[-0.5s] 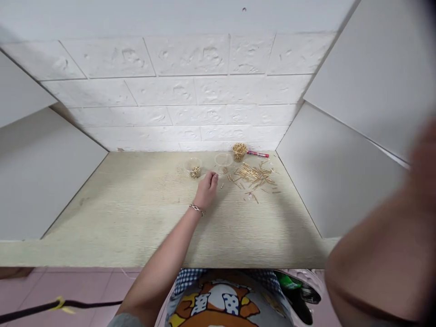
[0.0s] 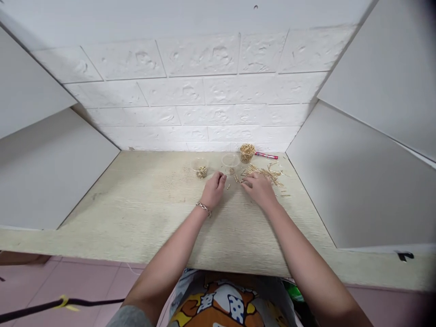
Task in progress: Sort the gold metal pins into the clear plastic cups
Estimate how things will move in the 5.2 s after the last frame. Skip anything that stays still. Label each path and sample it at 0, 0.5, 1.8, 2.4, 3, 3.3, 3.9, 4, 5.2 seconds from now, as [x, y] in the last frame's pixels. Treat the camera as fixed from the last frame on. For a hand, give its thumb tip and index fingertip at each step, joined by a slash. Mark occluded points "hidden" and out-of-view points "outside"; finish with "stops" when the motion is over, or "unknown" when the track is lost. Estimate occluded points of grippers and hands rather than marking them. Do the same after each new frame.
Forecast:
left hand: [225, 176]/[224, 183] [228, 180]/[229, 182] [225, 177]/[225, 185] [222, 182]/[223, 179] [228, 188]/[228, 191] [226, 188]/[225, 190] [225, 173]/[221, 180] [222, 172]/[219, 177] [207, 165]/[206, 167]
right hand: [243, 183]/[241, 181] [234, 184]/[231, 181] [230, 186]/[229, 187] [233, 184]/[231, 187] [235, 184]/[231, 185] [231, 187]/[229, 190] [232, 186]/[230, 189] [232, 187]/[230, 190] [236, 187]/[234, 189]

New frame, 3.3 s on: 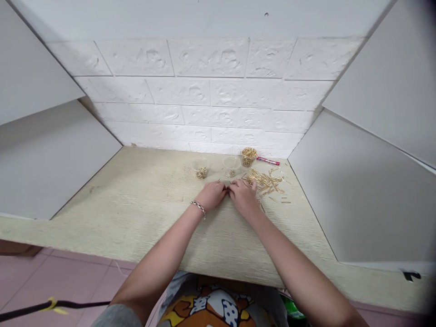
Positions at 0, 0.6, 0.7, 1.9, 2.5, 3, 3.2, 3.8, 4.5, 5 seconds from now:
left hand: [226, 191]/[224, 193] [225, 175]/[221, 181] [222, 173]/[219, 178] [208, 165]/[206, 167] [221, 174]/[222, 171] [229, 177]/[226, 183] [229, 177]/[227, 185] [233, 183]/[231, 184] stops
right hand: [230, 190]/[228, 193] [231, 189]/[230, 192] [231, 189]/[229, 193] [235, 190]/[233, 193] [237, 184]/[232, 186] [239, 181]/[236, 177] [242, 181]/[238, 176] [237, 185]/[235, 173] [237, 186]/[234, 175] [236, 187]/[231, 177]

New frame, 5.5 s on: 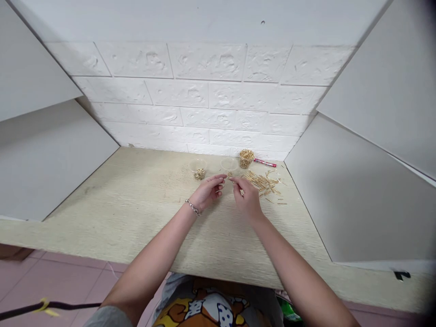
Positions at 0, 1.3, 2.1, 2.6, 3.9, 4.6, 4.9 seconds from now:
gold metal pin: [230, 179] [232, 180] [232, 184] [233, 183] [241, 178] [248, 174] [248, 174]
left hand: [225, 180]/[226, 177] [228, 179]/[223, 190] [231, 184]/[229, 187] [232, 185]/[230, 188] [199, 168]/[237, 177] [180, 160]/[214, 158] [171, 160]/[198, 151]
right hand: [237, 186]/[228, 180] [237, 183]/[234, 185] [235, 181]/[237, 181] [237, 181]/[239, 180] [243, 177]/[245, 178] [253, 173]/[254, 173] [253, 173]/[253, 173]

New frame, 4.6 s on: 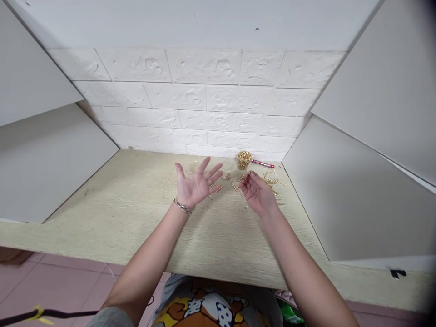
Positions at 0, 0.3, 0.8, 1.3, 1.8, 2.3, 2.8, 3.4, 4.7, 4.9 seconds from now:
gold metal pin: [245, 175] [245, 175] [246, 174] [246, 174] [244, 176] [231, 182] [231, 183] stops
left hand: [179, 162]/[212, 159] [169, 162]/[196, 153] [177, 163]/[193, 158] [192, 167]/[193, 164] [218, 179]/[220, 175] [229, 185]/[232, 187] [228, 186]/[231, 187] [226, 184]/[226, 188] stops
right hand: [250, 174]/[251, 174] [250, 174]/[250, 174] [250, 174]/[251, 173] [250, 174]/[251, 173] [246, 177]/[247, 176] [236, 182]/[237, 182] [235, 182]/[236, 182] [235, 180]/[235, 182] [232, 187]/[229, 187] [232, 187]/[228, 187]

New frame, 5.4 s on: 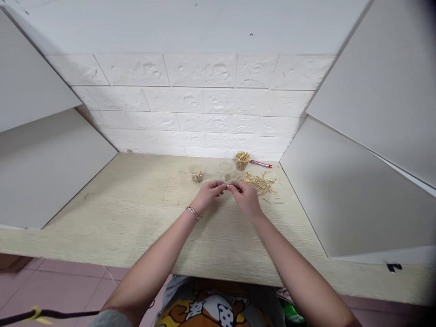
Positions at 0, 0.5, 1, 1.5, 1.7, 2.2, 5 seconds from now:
left hand: [228, 185]/[228, 189] [229, 186]/[229, 191] [229, 186]/[229, 190] [230, 186]/[229, 190] [229, 186]/[228, 190] [229, 185]/[228, 189] [220, 178]/[222, 187]
right hand: [231, 186]/[228, 188] [232, 187]/[227, 187] [232, 187]/[228, 187] [232, 187]/[228, 187] [232, 187]/[227, 188] [232, 187]/[227, 187] [238, 178]/[232, 193]

